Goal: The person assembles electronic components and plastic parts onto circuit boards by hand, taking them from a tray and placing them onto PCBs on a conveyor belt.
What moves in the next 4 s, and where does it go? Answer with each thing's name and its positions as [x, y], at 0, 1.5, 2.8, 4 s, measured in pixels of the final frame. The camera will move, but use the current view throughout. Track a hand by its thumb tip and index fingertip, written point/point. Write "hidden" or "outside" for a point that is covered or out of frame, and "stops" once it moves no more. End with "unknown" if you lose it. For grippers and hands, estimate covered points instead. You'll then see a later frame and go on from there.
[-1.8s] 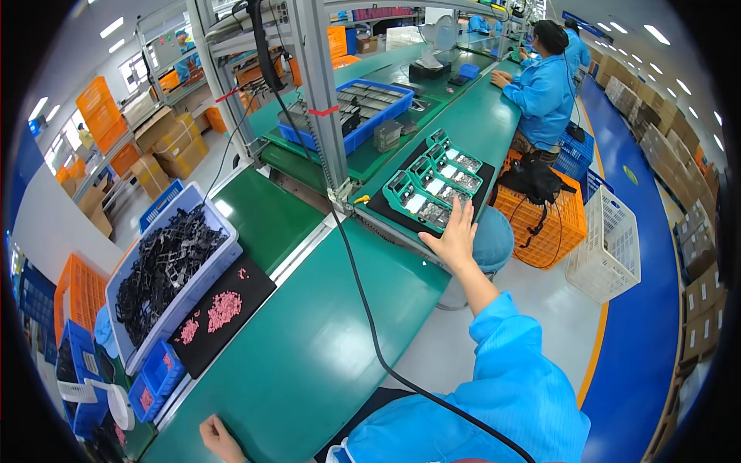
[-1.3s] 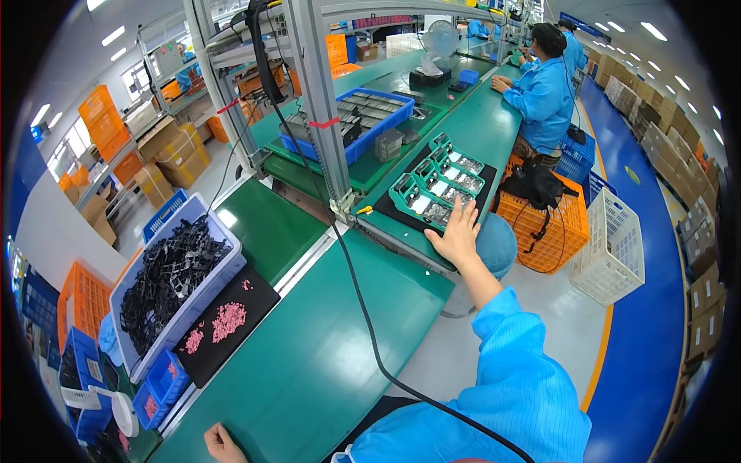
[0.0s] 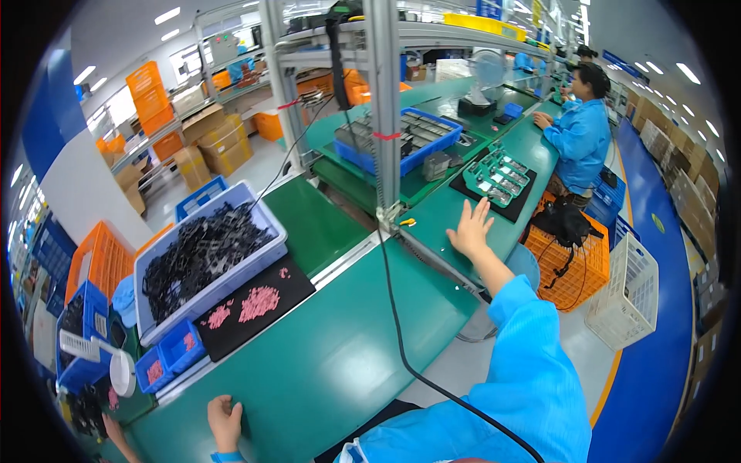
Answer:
left hand: [239, 405]/[230, 399] [282, 303]/[279, 303] [280, 326]/[279, 327] [277, 342]/[278, 347]
right hand: [452, 231]/[472, 201] [291, 295]/[293, 292] [294, 290]/[298, 288] [287, 322]/[289, 324]

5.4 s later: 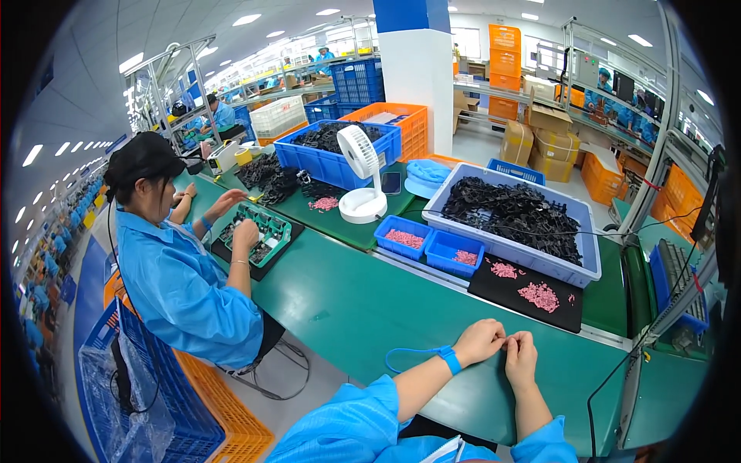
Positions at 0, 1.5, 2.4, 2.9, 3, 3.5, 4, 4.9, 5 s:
black tray of four green circuit board housings: [257, 237] [257, 237] [257, 237] [257, 237] [257, 237] [257, 237] [257, 237] [365, 303] [365, 302]
left hand: [501, 338]/[499, 338] [510, 342]/[509, 341] [503, 335]/[502, 334] [501, 335]/[499, 335] [501, 335]/[500, 334] [501, 338]/[500, 337] [473, 426]/[470, 425] [326, 271]/[322, 272] [326, 271]/[322, 273]
right hand: [512, 338]/[513, 340] [517, 338]/[519, 338] [512, 338]/[513, 339] [508, 341]/[510, 340] [509, 341]/[510, 340] [514, 338]/[514, 339] [519, 331]/[518, 334] [468, 349]/[469, 345] [439, 347]/[438, 343]

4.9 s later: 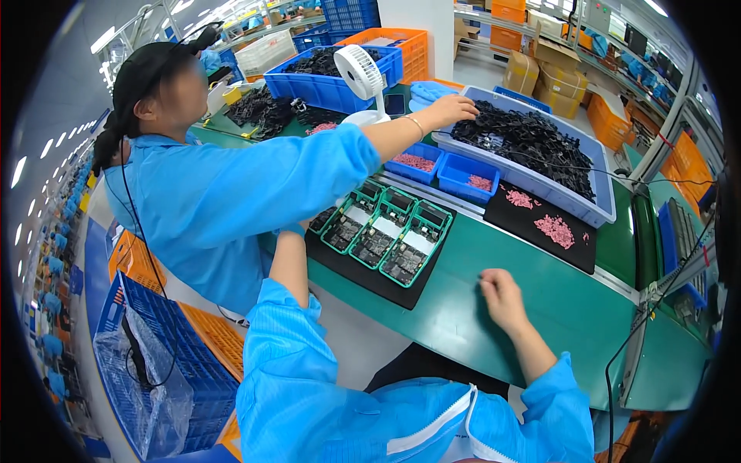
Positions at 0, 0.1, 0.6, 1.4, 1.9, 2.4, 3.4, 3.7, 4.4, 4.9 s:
black tray of four green circuit board housings: [373, 234] [373, 233] [440, 290] [515, 328] stops
left hand: [329, 202]/[325, 204] [329, 202]/[325, 205] [350, 277]/[350, 280] [467, 407]/[468, 408] [423, 382]/[426, 379] [544, 302]/[544, 300] [533, 306]/[533, 306] [521, 273]/[523, 268] [487, 241]/[480, 241] [489, 242]/[483, 242]
right hand: [484, 282]/[484, 278] [454, 280]/[452, 276] [517, 290]/[515, 293] [560, 274]/[561, 271] [558, 282]/[557, 277] [565, 288]/[561, 276] [567, 287]/[564, 278] [567, 270]/[566, 265] [539, 206]/[537, 204] [542, 214]/[543, 207]

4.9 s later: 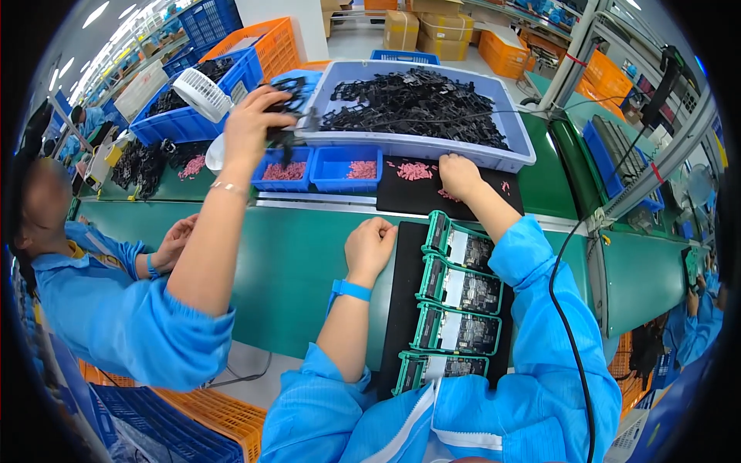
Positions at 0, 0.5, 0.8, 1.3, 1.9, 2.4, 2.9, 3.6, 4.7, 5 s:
black tray of four green circuit board housings: [452, 310] [452, 310] [452, 310] [452, 310] [452, 310] [452, 310] [452, 310] [452, 310] [518, 301] [588, 284]
right hand: [446, 174]/[445, 167] [486, 247]/[487, 245] [481, 258]/[483, 256] [484, 257]/[486, 256] [485, 256]/[485, 256] [486, 257]/[486, 257] [495, 265]/[481, 259] [521, 254]/[518, 242] [581, 301]/[584, 296] [632, 313]/[632, 312]

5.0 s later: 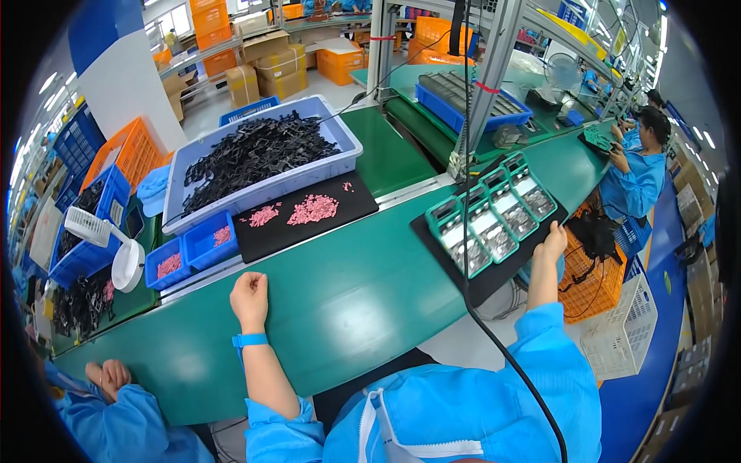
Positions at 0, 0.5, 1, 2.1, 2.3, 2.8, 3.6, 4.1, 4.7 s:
black tray of four green circuit board housings: [491, 222] [508, 207] [510, 202] [538, 182] stops
left hand: [264, 277]/[261, 280] [262, 279]/[261, 282] [273, 275]/[269, 277] [276, 272]/[274, 272] [241, 266]/[234, 254] [233, 261]/[225, 254] [198, 286]/[194, 275] [202, 284]/[197, 276] [201, 276]/[187, 256]
right hand: [556, 220]/[555, 219] [546, 203]/[556, 203] [499, 224]/[483, 199] [351, 254]/[343, 244] [284, 274]/[279, 269] [279, 287]/[276, 287] stops

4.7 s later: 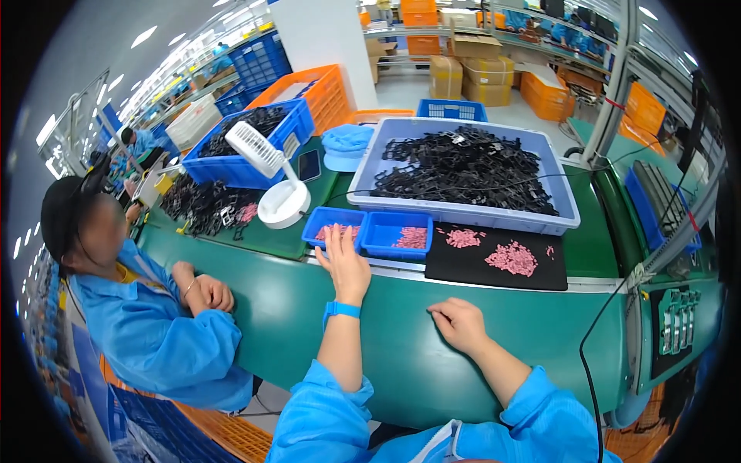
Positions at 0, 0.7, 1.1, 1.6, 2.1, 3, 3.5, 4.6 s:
left hand: [359, 256]/[356, 231] [400, 264]/[403, 257] [404, 267]/[413, 261] [402, 265]/[410, 254] [395, 258]/[397, 236] [413, 270]/[412, 264] [479, 296]/[474, 297] [482, 279]/[476, 285]
right hand: [436, 314]/[432, 312] [432, 315]/[430, 313] [432, 314]/[429, 312] [433, 314]/[430, 313] [437, 315]/[434, 313] [431, 309]/[429, 306] [432, 307]/[431, 297] [442, 290]/[442, 282]

